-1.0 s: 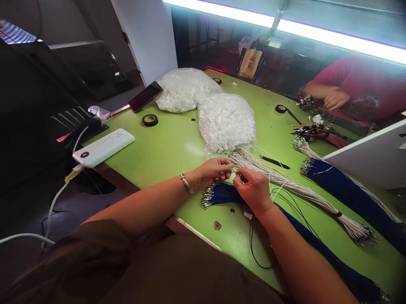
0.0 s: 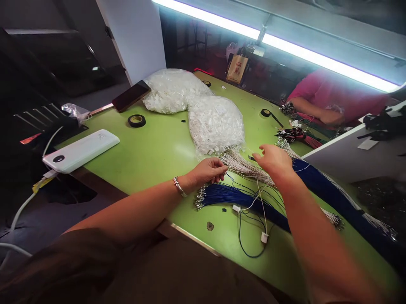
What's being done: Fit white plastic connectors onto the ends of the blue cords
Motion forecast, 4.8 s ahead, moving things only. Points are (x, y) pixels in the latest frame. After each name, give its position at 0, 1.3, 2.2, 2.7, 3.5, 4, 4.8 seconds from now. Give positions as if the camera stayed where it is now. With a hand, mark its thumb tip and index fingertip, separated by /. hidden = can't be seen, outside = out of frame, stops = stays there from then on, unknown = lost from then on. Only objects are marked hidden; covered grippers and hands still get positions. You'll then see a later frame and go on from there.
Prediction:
white plastic connector: (225, 171) (229, 173) (231, 176) (232, 180) (241, 208) (249, 232) (249, 232)
left hand: (229, 169)/(223, 172) (234, 169)/(226, 174) (234, 173)/(226, 175) (232, 178)/(228, 181) (253, 248)/(249, 249) unknown
right hand: (251, 158)/(253, 154) (235, 175)/(230, 177) (234, 179)/(231, 184) (235, 182)/(236, 188) (225, 179)/(223, 179) (215, 183)/(214, 184) (234, 170)/(232, 173)

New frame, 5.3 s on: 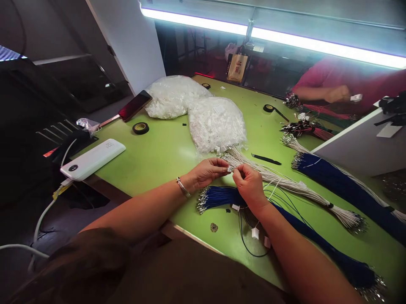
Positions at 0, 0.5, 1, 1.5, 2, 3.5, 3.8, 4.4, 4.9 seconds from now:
white plastic connector: (230, 168) (229, 171) (227, 176) (221, 174) (221, 181) (231, 172) (231, 172) (232, 174) (234, 175)
left hand: (231, 171)/(226, 167) (228, 174)/(227, 171) (220, 177)/(225, 176) (217, 175)/(222, 174) (217, 183)/(222, 182) (229, 176)/(227, 173) (225, 173)/(227, 173) (226, 174)/(230, 179) (228, 173)/(232, 179)
right hand: (235, 171)/(235, 177) (234, 174)/(233, 179) (231, 179)/(228, 183) (231, 162)/(231, 166) (232, 160)/(232, 164) (236, 176)/(236, 181) (236, 173)/(234, 178) (244, 172)/(240, 177) (254, 178)/(248, 176)

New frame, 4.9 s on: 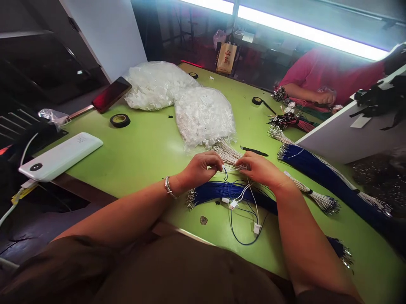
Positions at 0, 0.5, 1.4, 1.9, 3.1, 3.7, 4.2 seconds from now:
white plastic connector: (223, 167) (217, 161) hidden hidden hidden hidden hidden
white plastic connector: hidden hidden hidden hidden hidden (209, 146) (215, 159)
white plastic connector: (225, 200) (225, 200) (225, 200) (252, 224) (244, 225) stops
thin blue cord: (232, 225) (232, 225) (253, 241) (265, 250) (255, 248) stops
left hand: (216, 166)/(220, 172) (211, 165)/(215, 164) (268, 261)/(276, 244) (223, 194)/(231, 185) (209, 144)/(210, 143) (213, 143)/(208, 148) (220, 157)/(216, 160)
right hand: (243, 170)/(237, 168) (258, 164)/(257, 168) (235, 195)/(231, 199) (258, 217)/(266, 226) (209, 175)/(209, 176) (222, 159)/(223, 162) (221, 162)/(220, 167)

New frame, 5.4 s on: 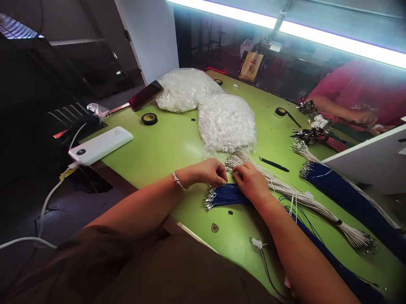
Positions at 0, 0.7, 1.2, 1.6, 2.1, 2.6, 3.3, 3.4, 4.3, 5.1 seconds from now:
white plastic connector: (226, 181) (238, 178) (239, 179) (238, 171) (236, 170) (236, 170) (237, 172) (238, 175) hidden (258, 229)
left hand: (224, 185)/(225, 184) (241, 182)/(235, 177) (243, 183)/(236, 178) (241, 173)/(235, 169) (237, 171)/(233, 167) (237, 170)/(233, 168) (240, 172)/(235, 170) (241, 177)/(237, 174) (262, 250)/(260, 249) (221, 151)/(222, 149)
right hand: (235, 173)/(233, 174) (245, 163)/(245, 167) (243, 163)/(242, 167) (245, 168)/(243, 172) (242, 171)/(241, 175) (242, 173)/(240, 177) (240, 175)/(237, 179) (239, 176)/(237, 183) (224, 179)/(222, 181) (224, 180)/(223, 181)

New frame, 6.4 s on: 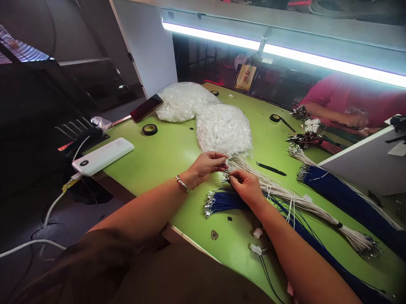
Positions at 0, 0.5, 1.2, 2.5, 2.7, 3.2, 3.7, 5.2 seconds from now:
white plastic connector: (226, 161) (234, 170) (235, 178) (228, 181) (235, 177) (238, 174) (238, 178) hidden
left hand: (230, 159)/(226, 159) (235, 170)/(233, 169) (239, 177)/(234, 176) (229, 184)/(230, 183) (236, 179)/(233, 176) (236, 174)/(230, 171) (240, 177)/(234, 175) (251, 204)/(253, 211)
right hand: (230, 177)/(229, 179) (236, 176)/(237, 180) (237, 181)/(237, 185) (239, 172)/(239, 177) (243, 173)/(242, 177) (242, 177)/(241, 182) (239, 181)/(239, 186) (234, 188)/(232, 184)

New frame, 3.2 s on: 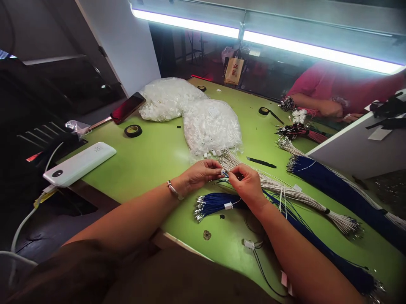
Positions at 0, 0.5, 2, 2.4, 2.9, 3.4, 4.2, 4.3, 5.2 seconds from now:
white plastic connector: (224, 172) (225, 176) hidden hidden (230, 216) stops
white plastic connector: hidden hidden hidden hidden hidden (214, 152) (222, 168) (221, 168) (217, 177)
left hand: (225, 171)/(220, 169) (229, 175)/(223, 172) (241, 201)/(244, 208) (250, 238)/(257, 242) (212, 158)/(211, 160) (214, 152)/(214, 153) (227, 163)/(219, 171) (227, 163)/(219, 171) (217, 183)/(211, 183)
right hand: (232, 174)/(231, 179) (230, 178)/(230, 183) (225, 185)/(223, 182) (221, 180)/(222, 182) (225, 178)/(222, 179) (213, 181)/(213, 183) (228, 172)/(226, 176) (228, 172)/(226, 177) (223, 179)/(222, 181)

